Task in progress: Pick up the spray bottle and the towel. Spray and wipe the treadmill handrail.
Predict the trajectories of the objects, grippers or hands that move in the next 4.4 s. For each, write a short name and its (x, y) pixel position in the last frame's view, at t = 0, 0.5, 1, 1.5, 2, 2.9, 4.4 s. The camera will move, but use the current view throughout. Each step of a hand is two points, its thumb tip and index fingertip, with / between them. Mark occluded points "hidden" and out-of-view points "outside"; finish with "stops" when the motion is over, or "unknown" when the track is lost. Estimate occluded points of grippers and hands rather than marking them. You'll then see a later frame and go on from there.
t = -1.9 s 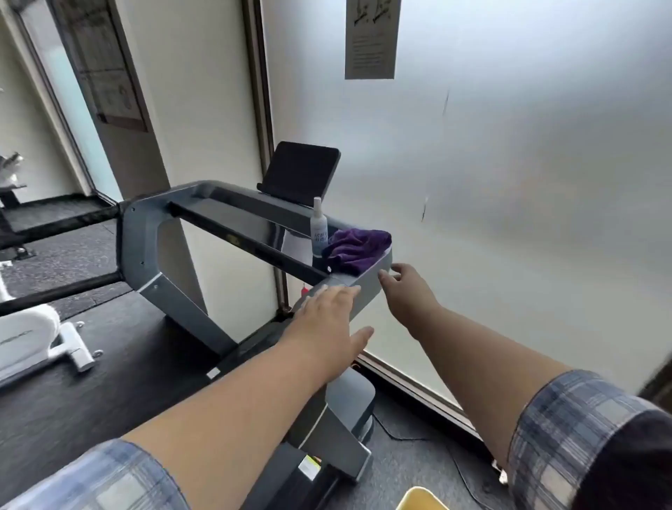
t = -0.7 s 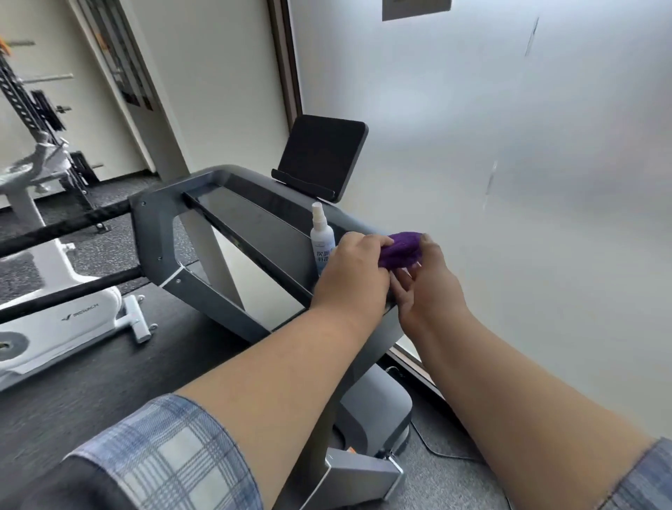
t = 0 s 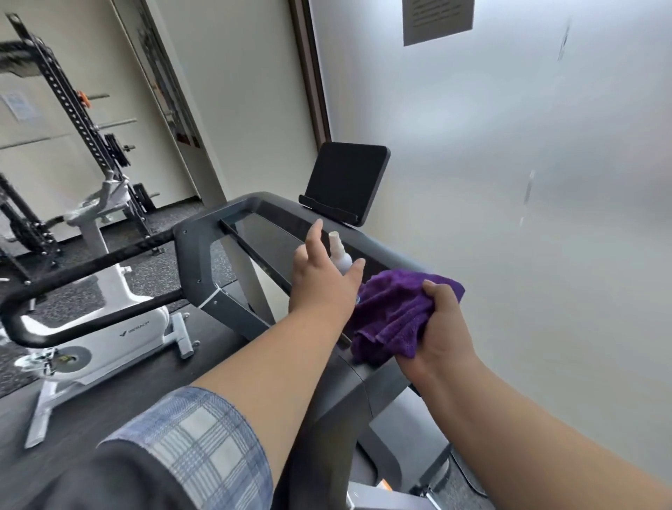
white spray bottle: (342, 263) (344, 263) (297, 251) (63, 359) outside outside outside
purple towel: (395, 313) (396, 314) (346, 317) (127, 475) outside outside outside
left hand: (360, 261)/(320, 224) (347, 266)/(321, 220) (297, 263)/(262, 207) (45, 370)/(6, 321) outside unknown
right hand: (414, 282)/(394, 282) (413, 285)/(390, 286) (370, 276)/(338, 281) (106, 427)/(52, 436) outside outside outside

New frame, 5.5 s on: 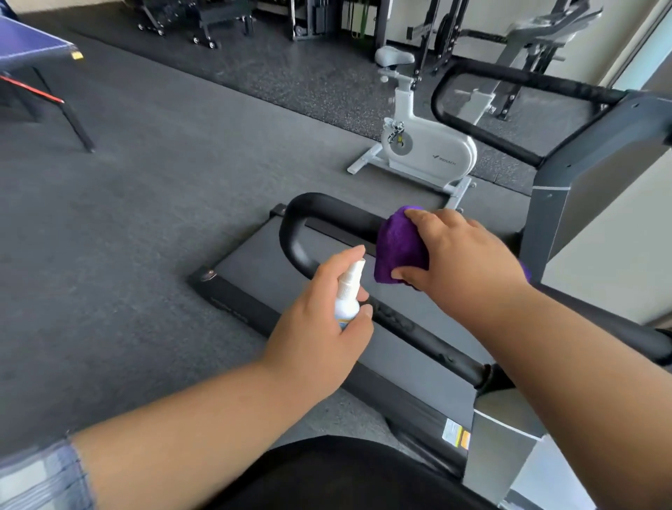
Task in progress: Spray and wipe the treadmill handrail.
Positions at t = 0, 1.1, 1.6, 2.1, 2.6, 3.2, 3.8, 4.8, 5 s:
white spray bottle: (346, 308) (198, 214) (172, 205) (161, 215) (160, 219) (177, 222) (188, 228) (240, 233) (274, 248)
purple towel: (402, 246) (310, 213) (285, 208) (276, 230) (320, 216) (293, 203) (345, 219) (391, 241) (422, 253)
left hand: (367, 308)/(373, 254) (228, 222)/(210, 166) (198, 214)/(181, 163) (192, 224)/(171, 171) (190, 229)/(169, 174) (209, 236)/(189, 179) (216, 242)/(207, 191) (266, 253)/(268, 199) (301, 271)/(307, 217)
right hand: (391, 270)/(410, 207) (271, 227)/(279, 226) (276, 228)/(293, 187) (274, 226)/(276, 208) (266, 228)/(280, 211) (280, 232)/(296, 185) (317, 234)/(365, 191) (310, 196)/(339, 201) (336, 207)/(361, 206)

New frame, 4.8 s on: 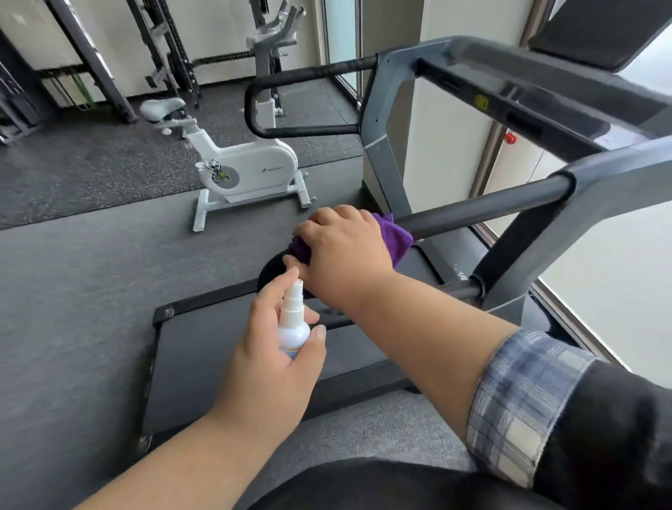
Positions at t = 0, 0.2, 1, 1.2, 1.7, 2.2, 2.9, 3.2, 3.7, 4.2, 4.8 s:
white spray bottle: (293, 335) (342, 318) (471, 286) (498, 283) (516, 286) (540, 282) (535, 298) (538, 292) (456, 302) (331, 322) (197, 374)
purple towel: (386, 240) (414, 231) (486, 211) (430, 219) (493, 208) (506, 209) (494, 204) (444, 220) (398, 230) (290, 260) (295, 279)
left hand: (320, 333)/(309, 279) (365, 319)/(367, 263) (468, 290)/(496, 231) (491, 288)/(525, 229) (509, 291)/(535, 233) (537, 286)/(556, 230) (531, 297)/(549, 244) (539, 288)/(550, 234) (463, 292)/(456, 241) (355, 306)/(327, 256) (227, 355)/(177, 317)
right hand: (289, 258)/(307, 244) (323, 248)/(331, 233) (408, 240)/(410, 215) (433, 243)/(421, 201) (486, 201)/(489, 193) (499, 188)/(508, 187) (490, 203)/(491, 190) (447, 249)/(434, 198) (401, 262)/(381, 205) (305, 276)/(277, 240) (257, 334)/(250, 319)

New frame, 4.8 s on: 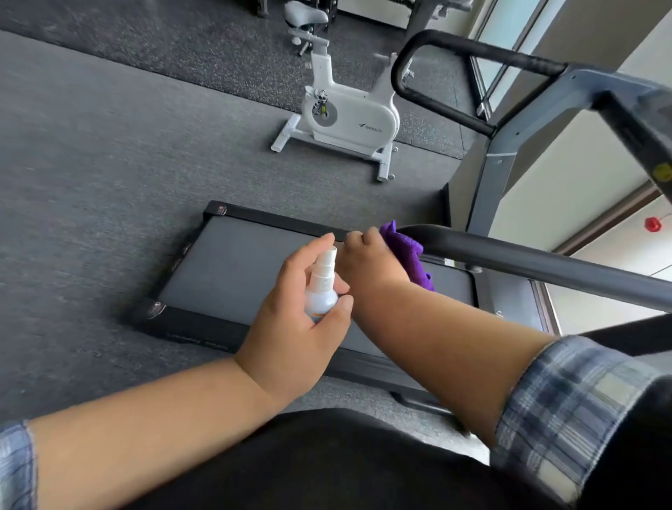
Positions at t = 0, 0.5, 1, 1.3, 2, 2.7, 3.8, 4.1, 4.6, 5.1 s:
white spray bottle: (320, 302) (318, 290) (303, 296) (334, 290) (485, 341) (652, 414) (575, 387) (467, 351) (337, 315) (333, 297)
purple towel: (406, 254) (424, 245) (370, 244) (374, 243) (486, 262) (669, 306) (587, 278) (482, 246) (430, 254) (380, 239)
left hand: (345, 298)/(337, 240) (345, 289)/(341, 230) (331, 298)/(331, 236) (362, 292)/(369, 235) (488, 342)/(555, 297) (621, 407)/outside (571, 380)/(623, 341) (474, 350)/(510, 307) (354, 320)/(385, 272) (351, 307)/(390, 259)
right hand: (344, 285)/(341, 267) (352, 269)/(349, 257) (359, 273)/(366, 218) (352, 254)/(372, 229) (499, 253)/(500, 237) outside (575, 289)/(593, 252) (468, 275)/(491, 233) (372, 264)/(363, 267) (368, 241)/(390, 224)

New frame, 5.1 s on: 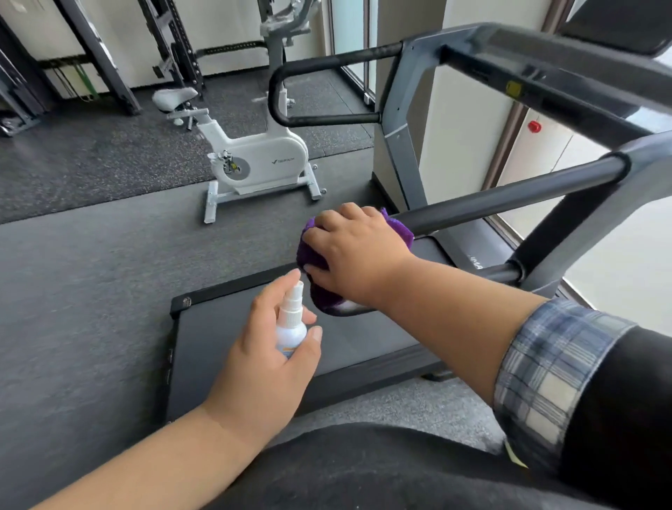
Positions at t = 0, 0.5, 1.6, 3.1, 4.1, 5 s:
white spray bottle: (290, 334) (413, 285) (532, 258) (553, 167) (353, 256) (542, 199)
purple towel: (317, 261) (414, 227) (519, 195) (650, 242) (573, 244) (626, 236)
left hand: (315, 331)/(312, 282) (426, 288)/(448, 231) (523, 262)/(557, 205) (550, 168)/(567, 132) (364, 251)/(353, 215) (544, 198)/(557, 153)
right hand: (308, 268)/(319, 244) (414, 228)/(412, 206) (517, 223)/(519, 174) (642, 254)/(643, 212) (580, 251)/(549, 221) (617, 249)/(615, 207)

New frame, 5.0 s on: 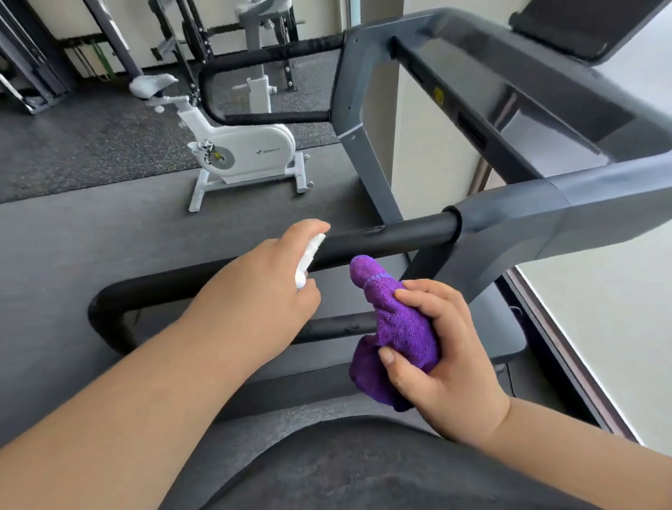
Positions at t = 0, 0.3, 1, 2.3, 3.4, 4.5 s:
white spray bottle: (301, 276) (297, 298) (286, 355) (239, 399) (302, 376) (212, 422)
purple towel: (397, 332) (439, 342) (383, 243) (383, 256) (291, 267) (169, 294)
left hand: (311, 272)/(327, 217) (339, 263)/(364, 223) (303, 347)/(297, 288) (270, 396)/(263, 327) (329, 376)/(327, 313) (243, 406)/(217, 345)
right hand: (384, 348)/(394, 291) (426, 357)/(439, 304) (362, 266)/(383, 206) (352, 233)/(372, 216) (277, 299)/(288, 227) (159, 325)/(166, 268)

